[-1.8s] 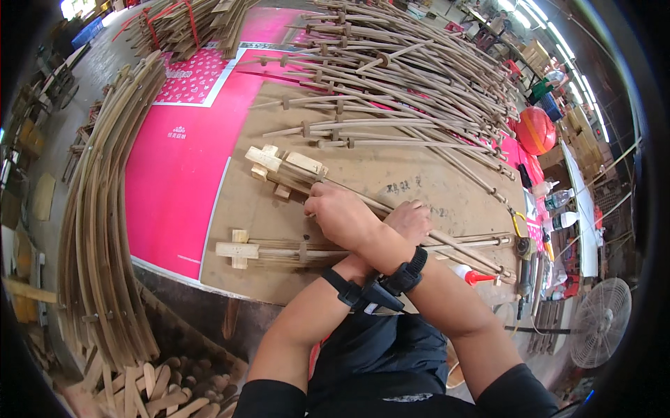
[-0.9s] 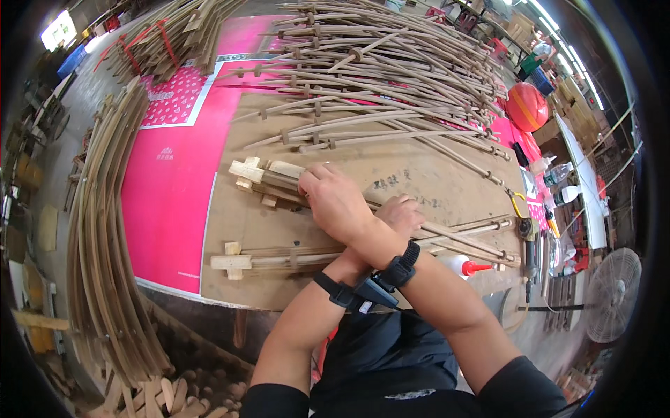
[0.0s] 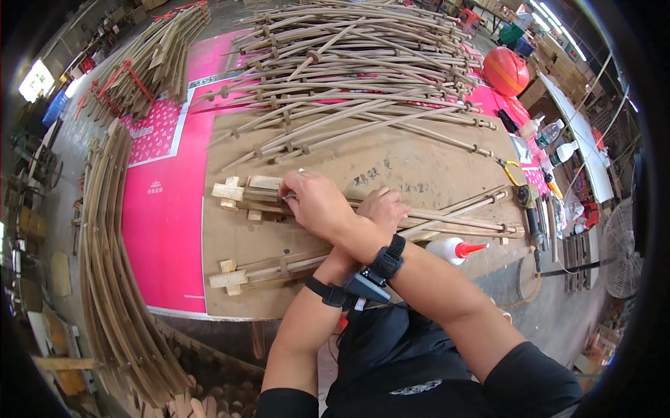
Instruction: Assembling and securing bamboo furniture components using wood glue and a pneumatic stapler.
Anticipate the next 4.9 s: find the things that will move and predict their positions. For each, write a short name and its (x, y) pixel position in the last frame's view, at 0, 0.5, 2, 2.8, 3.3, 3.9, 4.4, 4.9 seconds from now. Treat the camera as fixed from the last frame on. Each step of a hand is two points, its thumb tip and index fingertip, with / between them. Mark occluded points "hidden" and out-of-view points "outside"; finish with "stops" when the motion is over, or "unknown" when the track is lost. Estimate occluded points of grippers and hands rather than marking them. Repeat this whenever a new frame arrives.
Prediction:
crumpled white wiping cloth: (291, 194) hidden (517, 149) stops
curved bamboo slat with rod: (366, 209) (405, 219) (393, 216) (389, 220) (424, 221) (419, 221) (404, 217) (390, 216)
left hand: (404, 218)/(406, 212) (385, 216)/(390, 210) (395, 219)/(399, 212) (398, 222)/(404, 214) (384, 217)/(389, 208) (386, 217)/(390, 207) (392, 217)/(397, 210) (397, 219)/(401, 211)
right hand: (292, 195)/(285, 191) (264, 202)/(261, 193) (478, 259)/(486, 238) (494, 232)/(493, 224) (507, 241)/(511, 223) (507, 241)/(514, 225) (442, 283)/(456, 248) (425, 273)/(443, 241)

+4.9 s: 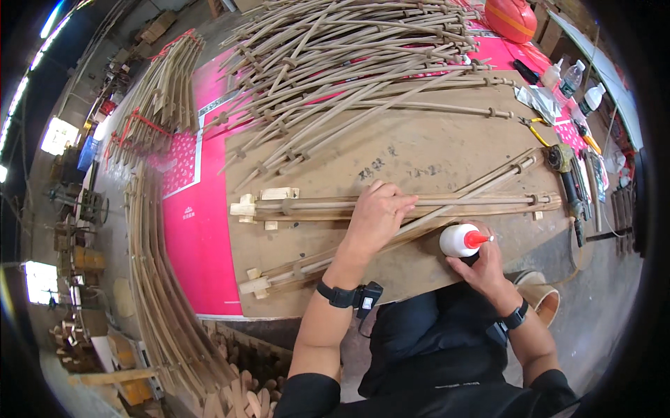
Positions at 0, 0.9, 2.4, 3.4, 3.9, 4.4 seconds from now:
white glue bottle with red nozzle: (462, 240) (584, 253) (566, 235) (562, 231) (561, 232) (513, 250)
curved bamboo slat with rod: (403, 206) (441, 198) (435, 199) (432, 201) stops
left hand: (411, 208)/(414, 199) (398, 202)/(400, 193) (396, 199)/(399, 189) (400, 201)/(402, 193) stops
right hand: (451, 260)/(466, 225) (586, 259)/(585, 242) (547, 241)/(569, 221) (546, 240)/(566, 217) (547, 242)/(566, 218) (498, 261)/(514, 234)

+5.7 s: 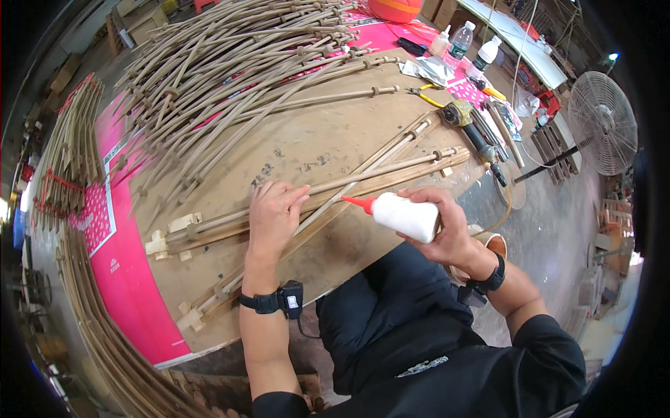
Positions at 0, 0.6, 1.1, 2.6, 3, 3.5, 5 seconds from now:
white glue bottle with red nozzle: (402, 215) (282, 246) (219, 248) (435, 147) (466, 172) (402, 220) (372, 227)
curved bamboo slat with rod: (314, 198) (289, 203) (291, 190) (290, 199) (317, 194) (331, 188) (307, 202)
left hand: (305, 200)/(305, 191) (315, 208)/(314, 191) (316, 195)/(318, 176) (312, 199)/(315, 189) (298, 200)/(301, 190) (295, 204)/(296, 194) (310, 205)/(312, 194)
right hand: (401, 234)/(412, 199) (308, 259)/(301, 219) (262, 251)/(220, 226) (454, 132)/(424, 141) (480, 180)/(451, 174) (383, 241)/(396, 205) (408, 174)/(404, 168)

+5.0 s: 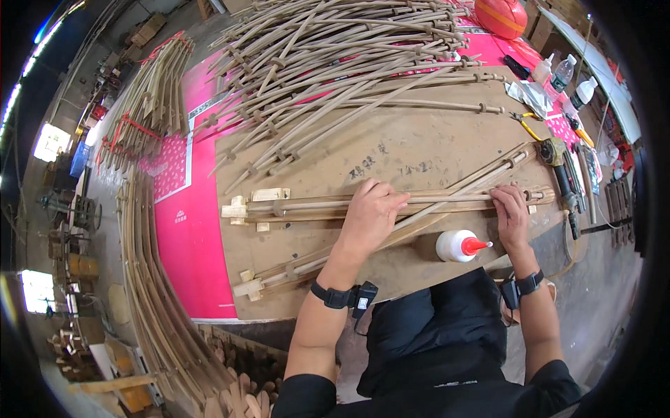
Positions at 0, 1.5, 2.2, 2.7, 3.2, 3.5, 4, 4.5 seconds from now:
yellow pneumatic stapler: (557, 165) (553, 159) (564, 141) (506, 182) (497, 181) stops
right hand: (497, 200)/(495, 194) (552, 180)/(562, 163) (558, 160)/(562, 148) (507, 210)/(502, 191) (490, 206)/(489, 189) stops

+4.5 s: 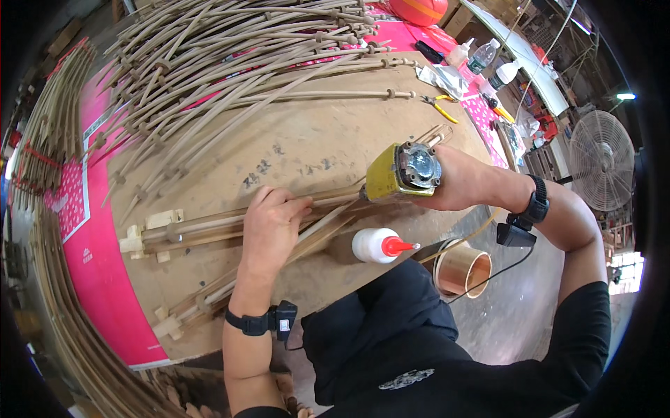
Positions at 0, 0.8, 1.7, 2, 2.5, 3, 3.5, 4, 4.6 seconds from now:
white glue bottle with red nozzle: (376, 246) (376, 246) (376, 246) (376, 246) (376, 246) (376, 246) (362, 246) (376, 225) (392, 200)
yellow pneumatic stapler: (409, 175) (417, 175) (474, 138) (475, 136) (472, 141) stops
curved bamboo slat with rod: (304, 208) (305, 208) (319, 203) (323, 205) (338, 195) (381, 125) (334, 142) (304, 265) (399, 255)
curved bamboo slat with rod: (309, 234) (309, 234) (309, 234) (309, 234) (330, 190) (372, 105) (306, 117) (245, 230) (344, 214)
left hand: (303, 212)/(306, 201) (303, 213)/(306, 201) (300, 211)/(299, 200) (307, 229)/(295, 198) (302, 241)/(293, 188) (293, 212)/(291, 147) (274, 346)/(220, 307) (291, 374)/(248, 363) (328, 347)/(286, 345)
right hand: (414, 199)/(407, 183) (420, 205)/(406, 181) (471, 163)/(470, 150) (479, 160)/(482, 140) (477, 174)/(483, 152) (429, 267)/(435, 248) (342, 276)/(348, 221) (356, 221)/(372, 184) (356, 358)/(336, 331)

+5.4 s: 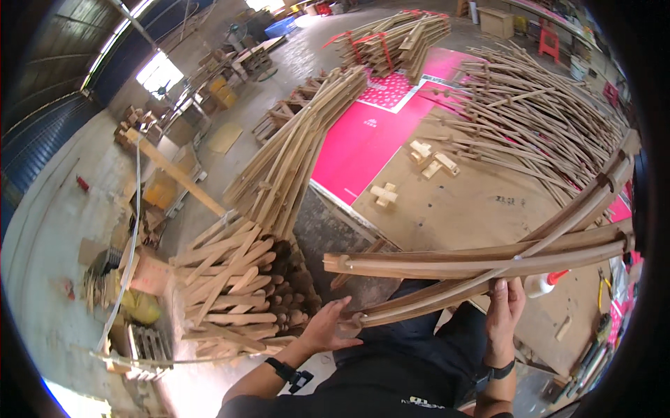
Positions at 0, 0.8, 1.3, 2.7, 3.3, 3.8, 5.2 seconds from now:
curved bamboo slat with rod: (487, 261) (328, 183) (283, 130) (291, 124) (288, 126) hidden hidden
curved bamboo slat with rod: (513, 266) (306, 175) (261, 132) (270, 130) (266, 129) hidden hidden
left hand: (360, 340)/(349, 299) (290, 292)/(278, 284) (259, 207)/(239, 199) (268, 194)/(254, 189) (266, 195)/(251, 189) (268, 186)/(243, 165) (478, 300)/(492, 267)
right hand: (502, 283)/(492, 275) (423, 266)/(436, 232) (463, 268)/(475, 252) (465, 269)/(474, 257) (464, 267)/(474, 254) (470, 309)/(475, 300) unknown

